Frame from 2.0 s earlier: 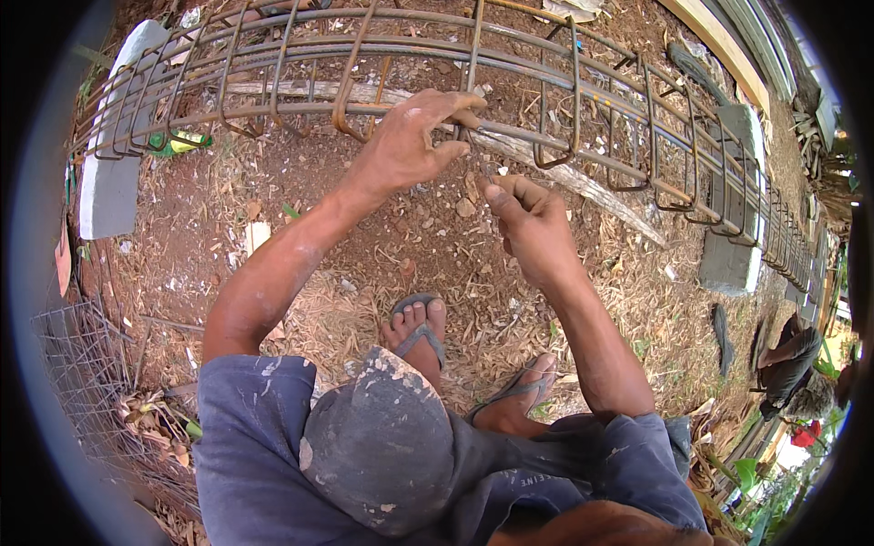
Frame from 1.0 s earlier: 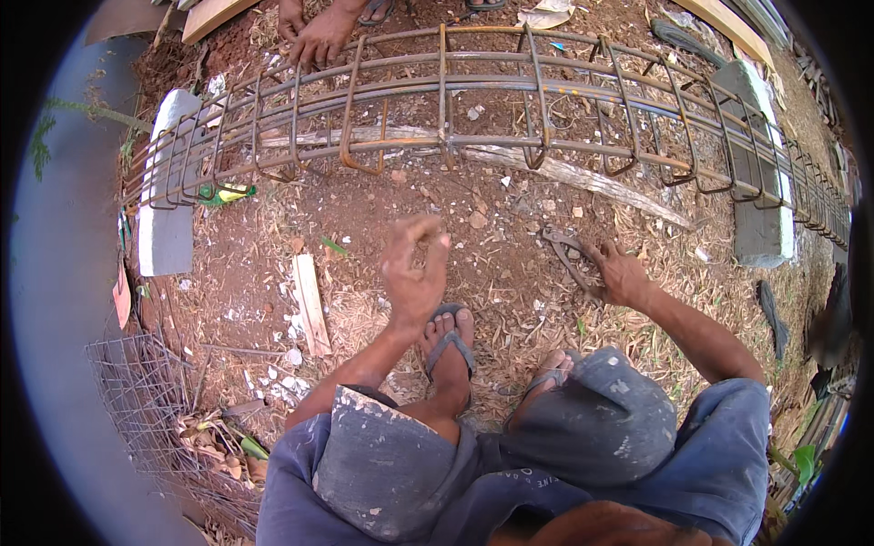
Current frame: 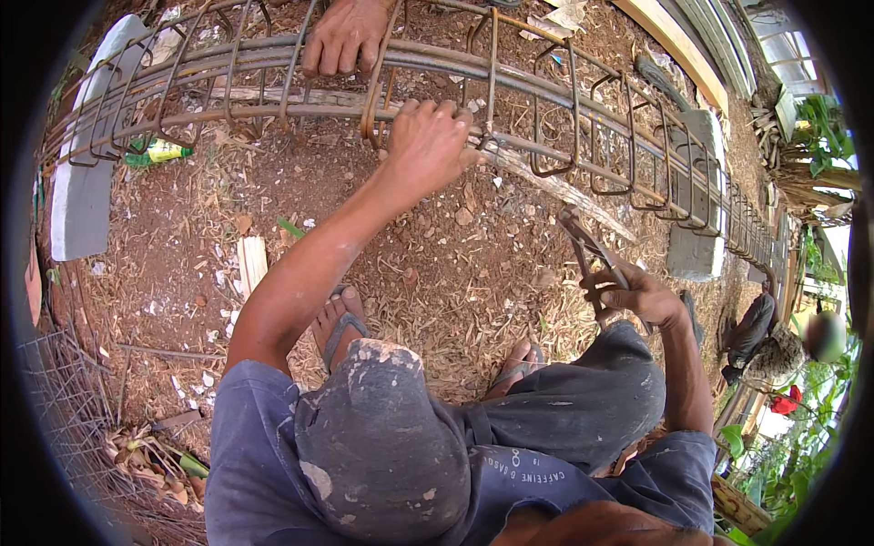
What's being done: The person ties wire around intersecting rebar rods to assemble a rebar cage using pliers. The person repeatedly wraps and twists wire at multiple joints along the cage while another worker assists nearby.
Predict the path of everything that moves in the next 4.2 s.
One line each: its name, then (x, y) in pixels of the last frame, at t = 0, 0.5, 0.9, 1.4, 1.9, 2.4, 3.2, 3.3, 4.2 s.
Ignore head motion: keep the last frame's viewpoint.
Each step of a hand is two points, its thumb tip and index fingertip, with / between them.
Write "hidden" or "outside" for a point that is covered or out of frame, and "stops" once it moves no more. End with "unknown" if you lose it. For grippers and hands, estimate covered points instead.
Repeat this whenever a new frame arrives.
long-handled steel pliers: (591, 257) (558, 153) (557, 158) (486, 218) (549, 231) (545, 232) (605, 152) (593, 203) (526, 259)
thin tie wire: (486, 138) (494, 133) (491, 135) (509, 151) (492, 141) (475, 136) (487, 136) stops
left hand: (479, 154)/(460, 119) (493, 148)/(485, 143) (481, 130)/(490, 131) (479, 140)/(500, 123) (534, 218)/(531, 224) (565, 225)/(586, 213) (599, 167)/(607, 156) (576, 202)/(588, 196) (543, 239)/(535, 237)
right hand: (602, 299)/(590, 253) (610, 197)/(556, 139) (593, 192)/(572, 163) (476, 224)/(466, 242) (508, 286)/(565, 247) (553, 247)/(542, 246) (629, 172)/(618, 83) (588, 236)/(612, 186) (470, 317)/(455, 324)

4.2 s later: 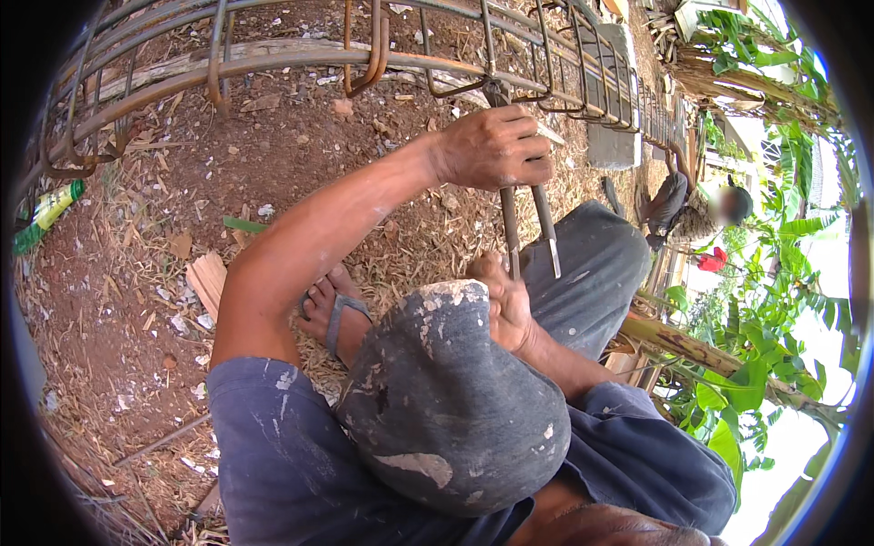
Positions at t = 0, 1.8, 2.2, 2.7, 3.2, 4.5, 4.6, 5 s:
long-handled steel pliers: (523, 188) (517, 145) (477, 190) (470, 222) (446, 197) (402, 198) stops
thin tie wire: (490, 82) (456, 87) (471, 94) hidden hidden hidden hidden hidden
thin tie wire: hidden hidden hidden hidden (413, 182) (342, 113) (341, 89) (351, 74)
left hand: (537, 168)/(529, 167) (539, 139)/(542, 133) (509, 176)/(522, 171) (471, 168)/(464, 142) (420, 172)/(426, 176) (348, 86)/(356, 33) (352, 91)/(365, 35) (352, 94)/(367, 38)
right hand: (491, 256)/(491, 268) (563, 175)/(568, 165) (506, 238)/(503, 244) (529, 278)/(485, 279) (474, 213)/(472, 198) (358, 131)/(349, 112) (352, 99)/(345, 84) (343, 80)/(335, 65)

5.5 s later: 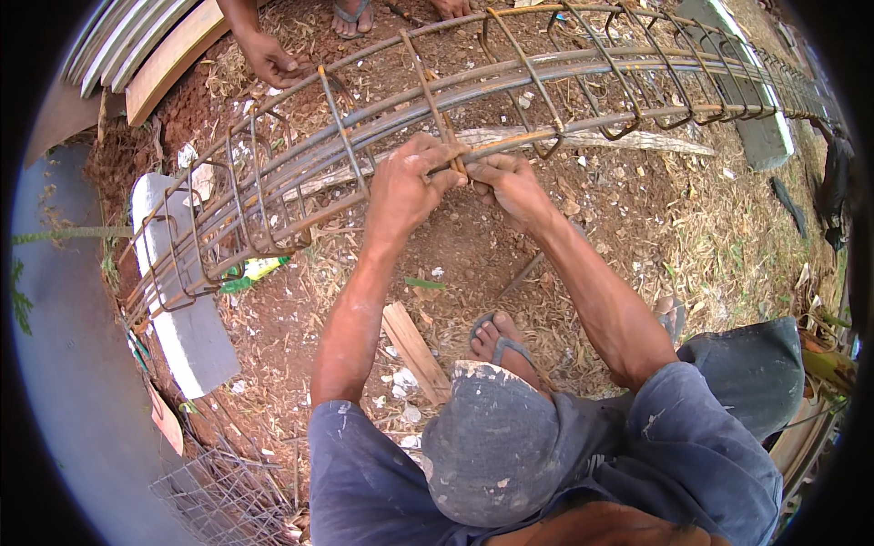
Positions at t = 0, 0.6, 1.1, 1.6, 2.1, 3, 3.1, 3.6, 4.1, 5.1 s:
long-handled steel pliers: (538, 262) (538, 262) (538, 262) (538, 262) (538, 262) (538, 262) (538, 262) (538, 262) (538, 262) (577, 251)
left hand: (460, 184)/(460, 149) (435, 182)/(447, 118) (422, 173)/(449, 123) (427, 161)/(449, 121) (431, 152)/(433, 123) (470, 172)/(471, 152) (472, 171)/(471, 154) (471, 164)/(469, 153) (470, 171)/(449, 130) (476, 179)/(447, 152)
right hand: (465, 164)/(459, 169) (446, 175)/(463, 170) (454, 179)/(455, 171) (467, 172)/(458, 169) (469, 173)/(466, 180) (484, 171)/(481, 172) (488, 163)/(487, 161) (485, 154)/(497, 145) (486, 154)/(479, 170) (576, 259)/(576, 230)

